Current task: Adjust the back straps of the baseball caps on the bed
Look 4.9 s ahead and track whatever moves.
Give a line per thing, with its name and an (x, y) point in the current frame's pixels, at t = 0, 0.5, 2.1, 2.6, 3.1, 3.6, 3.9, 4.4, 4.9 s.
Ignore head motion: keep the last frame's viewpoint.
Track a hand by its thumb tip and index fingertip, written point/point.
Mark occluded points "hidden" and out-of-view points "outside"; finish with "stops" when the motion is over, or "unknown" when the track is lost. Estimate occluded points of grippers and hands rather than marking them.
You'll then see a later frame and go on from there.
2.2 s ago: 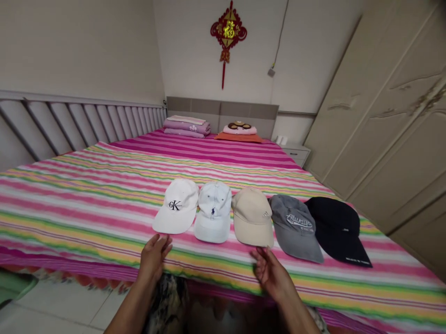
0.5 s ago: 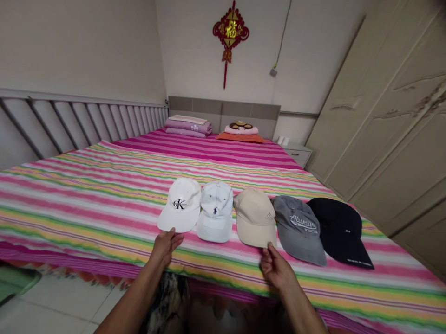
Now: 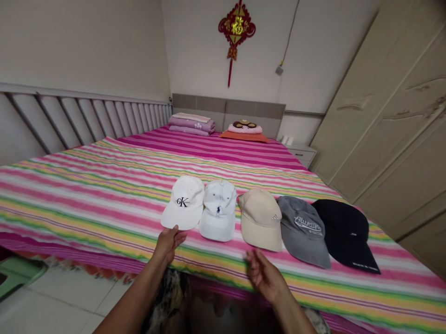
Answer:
white CK baseball cap: (184, 203) (185, 203) (189, 205) (189, 205) (189, 205) (189, 205) (186, 200) (239, 248) (272, 288)
left hand: (179, 227)/(178, 227) (180, 227)/(179, 227) (208, 302)/(211, 305) (202, 251)/(194, 221) (200, 232)/(191, 200) (201, 188)/(187, 175) (181, 183)/(181, 184) (210, 229)/(210, 228) (238, 243)/(246, 232)
right hand: (253, 247)/(252, 251) (227, 235)/(226, 236) unknown

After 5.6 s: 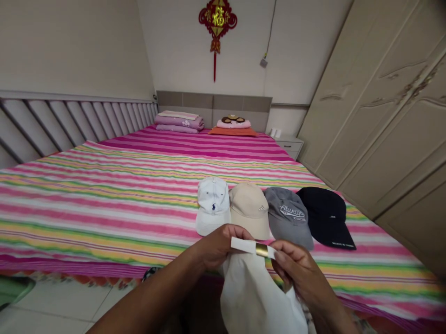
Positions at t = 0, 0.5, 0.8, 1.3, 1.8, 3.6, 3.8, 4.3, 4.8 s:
white CK baseball cap: (259, 293) (258, 300) (256, 300) (253, 293) (256, 288) (136, 209) stops
pale blue polo baseball cap: (213, 205) (213, 205) (213, 205) (213, 205) (213, 205) (213, 205) (213, 205) (211, 219) (220, 273)
left hand: (253, 248)/(253, 246) (259, 256)/(257, 254) (257, 251)/(251, 247) (249, 233)/(244, 238) (245, 254)/(247, 253) (117, 202)/(111, 200) (147, 218)/(142, 208) (188, 220)/(196, 225) (202, 226)/(210, 219)
right hand: (274, 248)/(267, 256) (267, 249)/(269, 263) (273, 244)/(278, 258) (286, 235)/(288, 249) (267, 243)/(267, 240) (231, 242)/(231, 243) (226, 232)/(227, 235) (227, 243)/(232, 246) (244, 302)/(238, 286)

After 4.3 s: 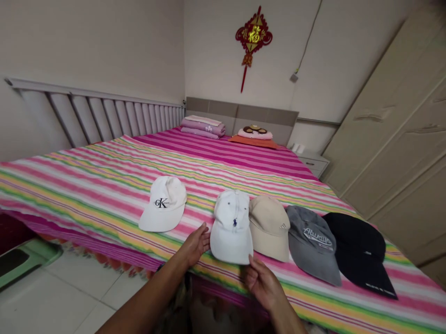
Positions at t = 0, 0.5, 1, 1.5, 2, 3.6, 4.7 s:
pale blue polo baseball cap: (231, 226) (240, 285) outside outside (231, 307) (162, 201) (162, 201)
beige baseball cap: (270, 226) (270, 226) (270, 226) (270, 226) (270, 226) (270, 226) (237, 294)
left hand: (208, 223)/(214, 229) (226, 232)/(234, 226) (256, 280)/(258, 269) (255, 269)/(249, 270) (230, 228)/(231, 231) (144, 207)/(142, 205) (240, 250)/(247, 247)
right hand: (247, 255)/(251, 259) (262, 323)/(255, 303) (270, 273)/(274, 285) (283, 269)/(285, 284) (271, 292)/(252, 271) (280, 263)/(283, 264) (286, 269)/(275, 263)

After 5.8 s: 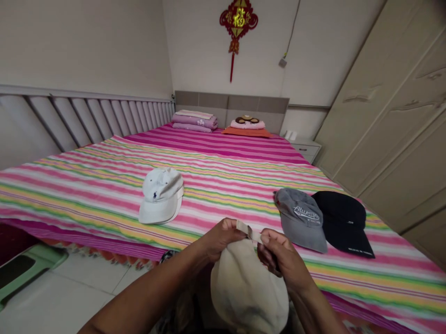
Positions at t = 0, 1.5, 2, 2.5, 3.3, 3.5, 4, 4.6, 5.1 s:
beige baseball cap: (249, 283) (252, 252) (189, 188) (161, 187) stops
gray Always baseball cap: (302, 218) (302, 218) (302, 218) (302, 218) (237, 242) (232, 263) (236, 281) (231, 281) (227, 278)
right hand: (260, 233)/(264, 250) (280, 224)/(266, 220) (293, 238)/(279, 235) (306, 244)/(310, 243) (255, 294)/(246, 277) (263, 260)/(254, 257) (249, 245)/(251, 253) (248, 250)/(241, 246) (244, 256)/(237, 249)

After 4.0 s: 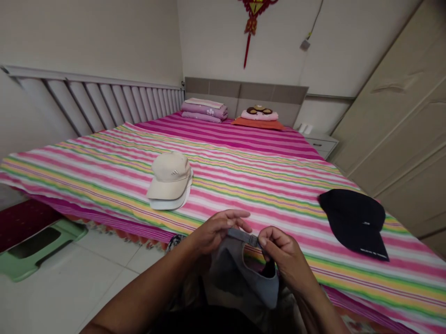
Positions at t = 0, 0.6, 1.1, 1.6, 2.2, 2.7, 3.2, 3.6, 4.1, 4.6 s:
gray Always baseball cap: (244, 270) (239, 269) (234, 265) (238, 266) (243, 270) (243, 271) (245, 270) (237, 268) stops
left hand: (234, 228)/(247, 210) (247, 238)/(245, 240) (246, 239)/(241, 240) (250, 242)/(245, 242) (250, 243)/(247, 247) (246, 247)/(247, 251) (248, 245)/(246, 249) stops
right hand: (259, 237)/(260, 244) (257, 242)/(250, 237) (253, 247)/(245, 239) (256, 244)/(250, 247) (258, 243)/(257, 251) (257, 245)/(256, 256) (257, 243)/(258, 253) (255, 247)/(243, 237) (257, 247)/(251, 247) (256, 249)/(250, 252)

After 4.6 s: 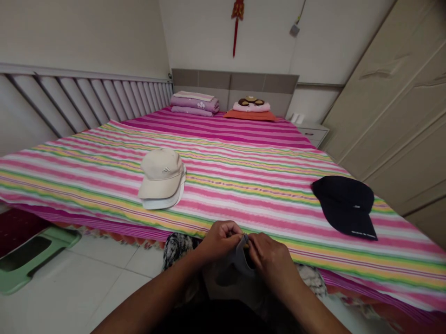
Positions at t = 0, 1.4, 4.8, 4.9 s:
gray Always baseball cap: (233, 265) (240, 266) (159, 173) (159, 173)
black baseball cap: (346, 205) (346, 205) (346, 196) (340, 190)
left hand: (243, 236)/(241, 239) (245, 239)/(241, 241) (183, 223)/(181, 221) (201, 225)/(201, 223)
right hand: (252, 240)/(246, 244) (256, 240)/(251, 231) (349, 218)/(354, 216) (340, 213)/(345, 213)

